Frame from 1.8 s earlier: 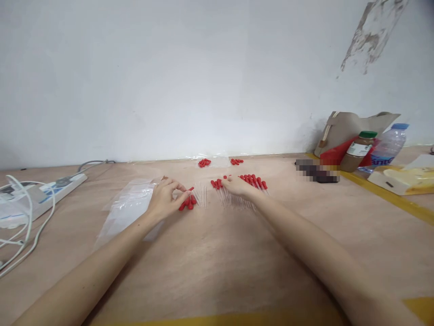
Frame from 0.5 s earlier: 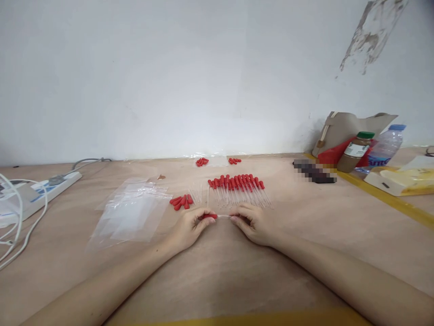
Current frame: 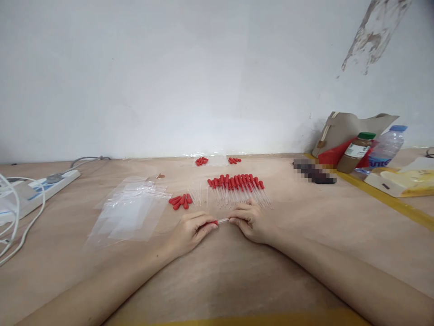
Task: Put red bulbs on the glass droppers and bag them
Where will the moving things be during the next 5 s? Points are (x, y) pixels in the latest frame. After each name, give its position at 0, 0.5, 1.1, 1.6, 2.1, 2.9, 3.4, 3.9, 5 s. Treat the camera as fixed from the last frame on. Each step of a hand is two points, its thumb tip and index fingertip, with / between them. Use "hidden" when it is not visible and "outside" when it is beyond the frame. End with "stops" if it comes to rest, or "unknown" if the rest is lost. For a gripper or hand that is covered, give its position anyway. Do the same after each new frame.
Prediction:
red rubber bulb: (212, 223) (211, 225) (230, 188) (230, 181) (229, 177) hidden hidden hidden hidden
glass dropper tube: (225, 220) (224, 224) (238, 199) (233, 192) hidden hidden hidden hidden hidden
red rubber bulb: hidden hidden hidden hidden hidden (173, 199) (209, 220) (211, 216) (211, 226)
glass dropper tube: (207, 194) (207, 194) (207, 194) (207, 194) (207, 194) (208, 192) (233, 208) (227, 216) (225, 224)
left hand: (215, 225)/(219, 225) (214, 228)/(217, 226) (204, 216)/(208, 213) (207, 220)/(202, 225) (198, 206)/(195, 208) (185, 196)/(177, 202) (206, 220)/(210, 216) (212, 217)/(215, 219) (217, 228)/(220, 230)
right hand: (232, 219)/(227, 223) (226, 223)/(227, 231) (239, 201)/(241, 209) (232, 187)/(237, 195) (218, 189)/(223, 194) (210, 192)/(212, 196) (240, 209)/(232, 207) (237, 218)/(231, 218) (234, 222)/(229, 227)

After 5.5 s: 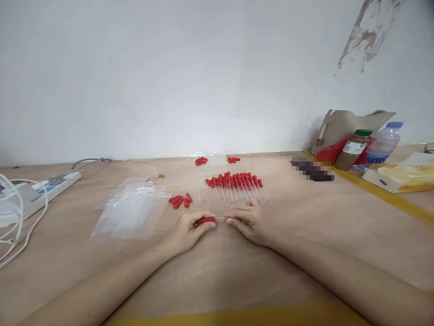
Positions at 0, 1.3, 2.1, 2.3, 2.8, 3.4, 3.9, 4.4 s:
red rubber bulb: (207, 220) (207, 225) (222, 174) (215, 177) hidden hidden hidden hidden
glass dropper tube: (223, 219) (222, 222) (225, 187) (217, 190) hidden hidden hidden hidden
red rubber bulb: (175, 198) (175, 198) (175, 198) (175, 198) (175, 198) (171, 196) (170, 193) (205, 205)
glass dropper tube: (201, 193) (201, 193) (201, 193) (201, 193) (201, 193) (199, 193) (199, 192) (233, 197)
left hand: (214, 223)/(216, 221) (216, 232)/(214, 229) (216, 236)/(213, 237) (216, 240)/(209, 239) (206, 215)/(201, 218) (180, 199)/(177, 199) (180, 194)/(177, 192) (205, 207)/(209, 206)
right hand: (230, 220)/(225, 218) (228, 221)/(228, 227) (223, 182)/(228, 192) (216, 184)/(220, 192) (214, 185)/(221, 192) (201, 192)/(203, 187) (203, 193)/(204, 189) (240, 200)/(233, 198)

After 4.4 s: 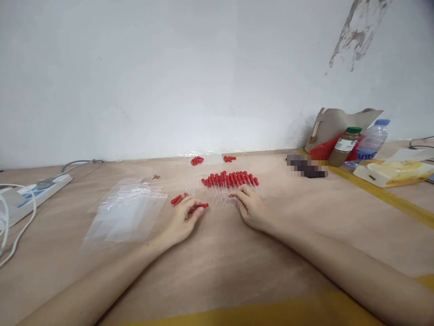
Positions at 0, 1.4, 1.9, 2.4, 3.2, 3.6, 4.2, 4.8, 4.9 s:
red rubber bulb: (201, 206) (205, 221) (206, 215) (216, 172) hidden hidden hidden hidden hidden
glass dropper tube: (229, 197) (219, 219) (217, 215) (220, 188) hidden hidden hidden hidden hidden
red rubber bulb: (176, 199) (176, 199) (176, 199) (176, 199) (175, 199) (174, 199) (171, 199) (169, 193) (176, 190)
glass dropper tube: hidden (195, 191) (195, 191) (195, 191) (195, 191) (195, 191) (196, 190) (195, 186) (206, 182)
left hand: (201, 207)/(205, 206) (211, 223)/(214, 223) (207, 217)/(213, 213) (181, 198)/(181, 196) (183, 199)/(185, 201) (181, 198)/(184, 202) (177, 197)/(180, 197) (178, 193)/(177, 192) (176, 190)/(176, 188)
right hand: (236, 199)/(229, 197) (226, 219)/(223, 223) (222, 217)/(218, 222) (217, 186)/(221, 192) (205, 187)/(211, 189) (204, 187)/(211, 189) (195, 189)/(199, 192) (197, 182)/(200, 183) (206, 178)/(208, 180)

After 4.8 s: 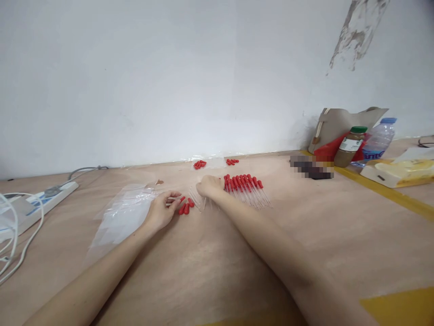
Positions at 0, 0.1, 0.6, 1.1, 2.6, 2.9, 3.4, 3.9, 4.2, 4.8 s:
red rubber bulb: (174, 198) (180, 195) (213, 218) (214, 220) (214, 233) (217, 219) (219, 177) hidden hidden hidden
glass dropper tube: (199, 190) (210, 186) (234, 213) (228, 219) (227, 231) (231, 225) (223, 190) hidden hidden hidden
red rubber bulb: (182, 209) (182, 209) (182, 209) (182, 209) (182, 209) (182, 209) (179, 208) (176, 206) (173, 205) (177, 198)
glass dropper tube: hidden hidden hidden (195, 198) (195, 198) (195, 198) (195, 198) (195, 198) (193, 196) (205, 189)
left hand: (182, 198)/(181, 197) (181, 195)/(180, 193) (208, 220)/(215, 214) (213, 223)/(220, 223) (219, 234)/(225, 232) (206, 220)/(210, 209) (185, 202)/(181, 198) (188, 204)/(183, 201) (188, 204)/(185, 206) (178, 199)/(177, 193)
right hand: (201, 186)/(204, 187) (210, 182)/(212, 184) (245, 216)/(238, 215) (240, 221)/(235, 222) (232, 230)/(231, 236) (237, 224)/(238, 230) (223, 185)/(226, 191) (218, 188)/(220, 192) (195, 201)/(196, 193) (206, 193)/(205, 194)

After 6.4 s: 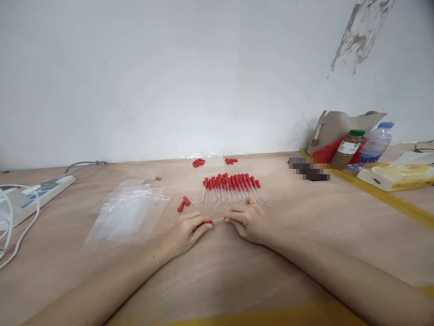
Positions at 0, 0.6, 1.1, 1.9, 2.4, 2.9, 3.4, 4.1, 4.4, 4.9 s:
red rubber bulb: (207, 222) (209, 226) (219, 191) (217, 181) hidden hidden hidden hidden hidden hidden
glass dropper tube: (220, 220) (220, 226) (229, 203) hidden hidden hidden hidden hidden hidden hidden
red rubber bulb: (181, 206) (181, 206) (184, 203) (182, 202) (179, 202) (181, 199) (204, 211) (206, 214) (205, 216) (208, 224)
glass dropper tube: (191, 198) (191, 198) (191, 198) (191, 198) (191, 193) (204, 183) (227, 202) (219, 214) (219, 215) (220, 222)
left hand: (211, 224)/(214, 225) (211, 229)/(216, 228) (189, 204)/(189, 199) (187, 203)/(187, 201) (182, 202)/(187, 199) (181, 200)/(185, 198) (205, 213)/(211, 210) (209, 217)/(212, 217) (208, 218)/(212, 220) (212, 226)/(214, 228)
right hand: (230, 217)/(225, 221) (225, 224)/(228, 232) (232, 208)/(233, 215) (217, 187)/(219, 189) (193, 196)/(195, 187) (205, 184)/(206, 180) (233, 206)/(226, 204) (226, 216)/(223, 217) (229, 217)/(220, 217) (231, 222)/(226, 225)

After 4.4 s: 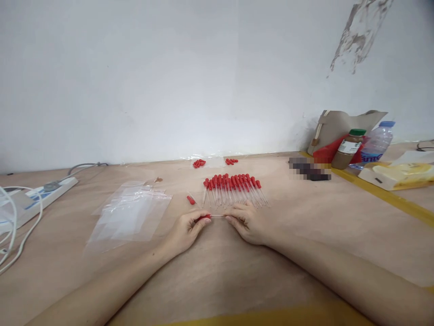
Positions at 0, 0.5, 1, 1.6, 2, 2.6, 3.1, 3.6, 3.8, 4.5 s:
red rubber bulb: (205, 217) (208, 225) (209, 223) (207, 222) (208, 216) (211, 185) hidden hidden hidden hidden
glass dropper tube: hidden hidden hidden hidden hidden hidden (195, 202) (196, 199) (197, 198) (210, 185)
left hand: (209, 219)/(212, 220) (212, 227)/(215, 229) (212, 227)/(217, 226) (209, 225)/(214, 224) (206, 219)/(210, 206) (194, 207)/(193, 197) (190, 203)/(191, 195) (184, 201)/(185, 202) (183, 200)/(184, 201) (194, 205)/(190, 202)
right hand: (229, 218)/(221, 218) (232, 223)/(227, 226) (225, 223)/(224, 232) (230, 221)/(228, 226) (231, 223)/(232, 228) (210, 189)/(214, 195) (194, 196)/(199, 196) (199, 192)/(203, 190) (197, 193)/(204, 190) (216, 190)/(215, 190)

